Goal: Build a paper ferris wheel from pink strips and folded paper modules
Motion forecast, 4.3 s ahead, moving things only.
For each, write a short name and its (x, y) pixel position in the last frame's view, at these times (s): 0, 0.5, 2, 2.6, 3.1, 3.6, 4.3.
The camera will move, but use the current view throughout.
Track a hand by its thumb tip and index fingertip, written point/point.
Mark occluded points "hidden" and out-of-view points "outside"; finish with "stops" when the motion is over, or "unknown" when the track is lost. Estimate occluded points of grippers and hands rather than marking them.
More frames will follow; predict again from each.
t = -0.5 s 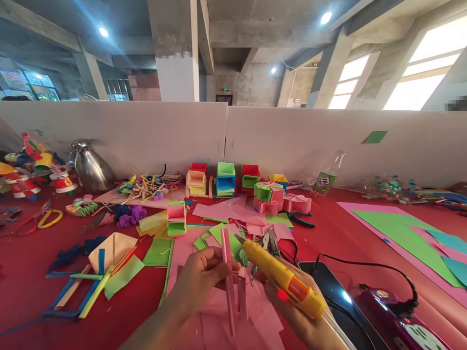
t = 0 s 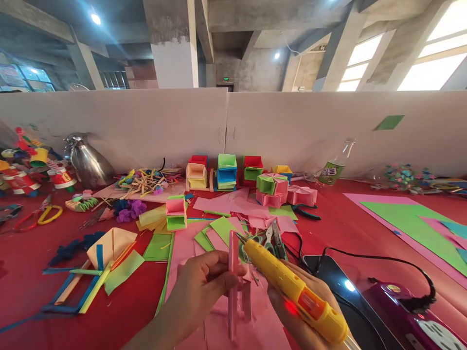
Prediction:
pink rolled paper tube: (233, 280) (231, 278) (213, 259) (198, 245) (187, 237) stops
yellow hot glue gun: (293, 288) (295, 296) (273, 312) (269, 318) stops
left hand: (244, 272)/(245, 269) (242, 273)/(244, 263) (217, 246)/(219, 237) (200, 236)/(199, 220) (187, 226)/(186, 217) stops
right hand: (271, 287)/(268, 305) (272, 295)/(288, 317) (268, 316)/(282, 340) (273, 332)/(284, 341) (274, 337)/(285, 344) (274, 338)/(285, 342) (275, 336)/(280, 344)

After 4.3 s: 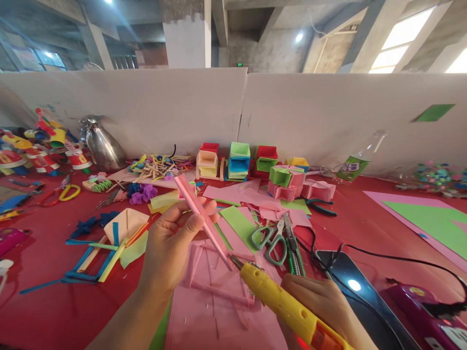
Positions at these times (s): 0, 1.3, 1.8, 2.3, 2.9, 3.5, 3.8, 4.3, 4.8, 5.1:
pink rolled paper tube: (203, 221) (196, 215) (195, 212) (221, 194) (223, 218) (226, 215) (226, 216) (226, 219) (228, 221) (225, 218)
yellow hot glue gun: (289, 309) (291, 310) (299, 238) (307, 237) stops
left hand: (205, 212)/(202, 199) (194, 205)/(192, 194) (192, 205)/(191, 194) (220, 188)/(216, 179) (221, 210)/(215, 203) (236, 221)/(239, 213) (235, 219)/(236, 214) (236, 220)/(238, 217) (236, 223)/(239, 222) (233, 219)/(234, 216)
right hand: (291, 325)/(297, 333) (279, 313)/(284, 322) (313, 251)/(308, 240) (278, 224)/(270, 213) (250, 238)/(252, 247) (257, 234)/(254, 243) (253, 239)/(252, 237) (255, 240)/(253, 244) (255, 239)/(252, 238) (267, 238)/(274, 221)

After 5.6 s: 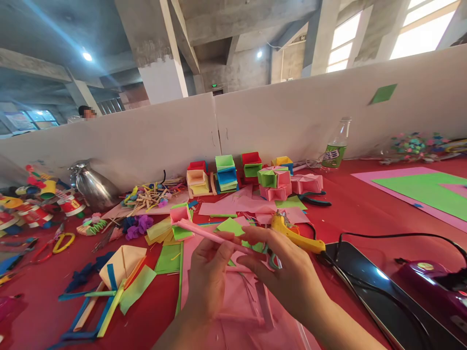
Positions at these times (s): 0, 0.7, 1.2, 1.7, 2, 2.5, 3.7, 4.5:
pink rolled paper tube: (219, 240) (225, 234) (229, 239) (240, 250) (241, 249) (241, 251) (242, 253) (244, 255)
left hand: (231, 241)/(230, 235) (201, 222)/(204, 216) (206, 227)/(208, 222) (224, 238)/(228, 234) (232, 243)/(232, 234) (234, 246)/(235, 242) (220, 240)/(229, 233) (223, 244)/(229, 234)

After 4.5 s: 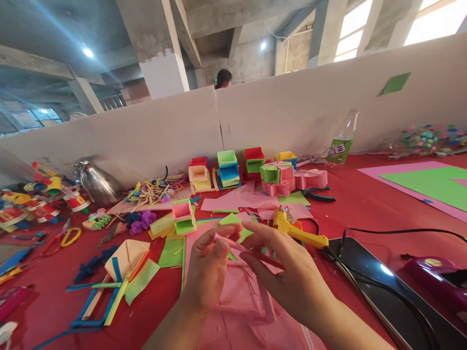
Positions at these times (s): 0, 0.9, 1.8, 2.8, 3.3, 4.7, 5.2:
pink rolled paper tube: (246, 250) (245, 249) (240, 242) (225, 210) (227, 199) (241, 216) (241, 221)
left hand: (224, 238)/(231, 229) (230, 239)/(232, 230) (235, 237)/(238, 230) (210, 199)/(205, 185) (215, 190)/(210, 181) (246, 211)/(247, 206) (222, 192)/(244, 207)
right hand: (247, 248)/(241, 226) (248, 247)/(243, 220) (250, 243)/(245, 219) (270, 217)/(264, 218) (264, 215)/(266, 229) (250, 232)/(256, 244) (249, 234)/(258, 250)

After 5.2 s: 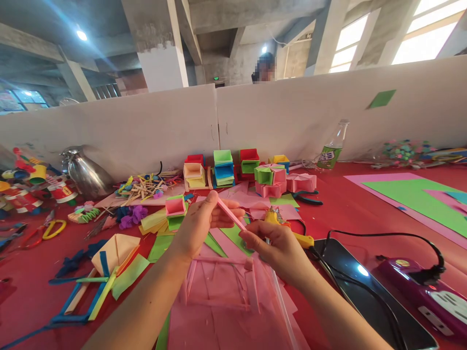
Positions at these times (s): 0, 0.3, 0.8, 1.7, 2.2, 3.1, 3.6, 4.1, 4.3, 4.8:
pink rolled paper tube: (235, 219) (237, 224) (220, 210) (210, 201) (225, 208) (210, 231) (216, 242) (225, 239) (227, 223) (225, 220)
pink and green folded paper wheel: (176, 212) (176, 212) (176, 212) (176, 212) (176, 212) (176, 212) (176, 212) (176, 212) (165, 212) (179, 208)
left hand: (218, 189)/(238, 205) (211, 185)/(226, 199) (197, 178)/(211, 191) (185, 175)/(199, 186) (206, 183)/(216, 193) (190, 227)/(193, 225) (183, 233)/(189, 234) (174, 229)/(176, 229) (181, 216)/(161, 204) (173, 211)/(173, 199)
right hand: (242, 231)/(249, 246) (250, 222)/(246, 243) (242, 229)/(239, 219) (269, 214)/(269, 218) (244, 224)/(242, 224) (238, 236)/(235, 234) (243, 244)/(245, 249) (250, 244)/(252, 248) (250, 232)/(249, 236) (245, 229)/(243, 231)

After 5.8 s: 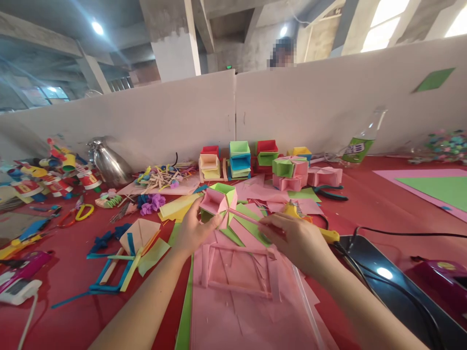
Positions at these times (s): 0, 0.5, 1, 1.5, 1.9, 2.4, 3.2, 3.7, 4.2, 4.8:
pink rolled paper tube: (254, 222) (254, 215) (260, 219) (257, 218) (250, 209) (245, 203) (243, 200) (247, 208) (258, 197) (247, 209)
pink and green folded paper wheel: (220, 204) (229, 218) (229, 218) (229, 218) (229, 218) (229, 218) (229, 218) (229, 218) (225, 212) (221, 199)
left hand: (220, 215)/(210, 195) (242, 219)/(242, 196) (259, 217)/(260, 223) (257, 214)/(256, 220) (248, 206)/(248, 208) (239, 205)/(238, 196) (235, 192)/(237, 197) (241, 204)/(238, 203) (222, 212)/(205, 184) (215, 204)/(211, 193)
right hand: (264, 224)/(261, 227) (272, 221)/(266, 221) (271, 224)/(264, 221) (267, 223)/(260, 219) (253, 214)/(251, 209) (252, 210)/(249, 205) (255, 212)/(255, 219) (255, 212)/(255, 222) (262, 203)/(263, 208) (255, 216)/(252, 214)

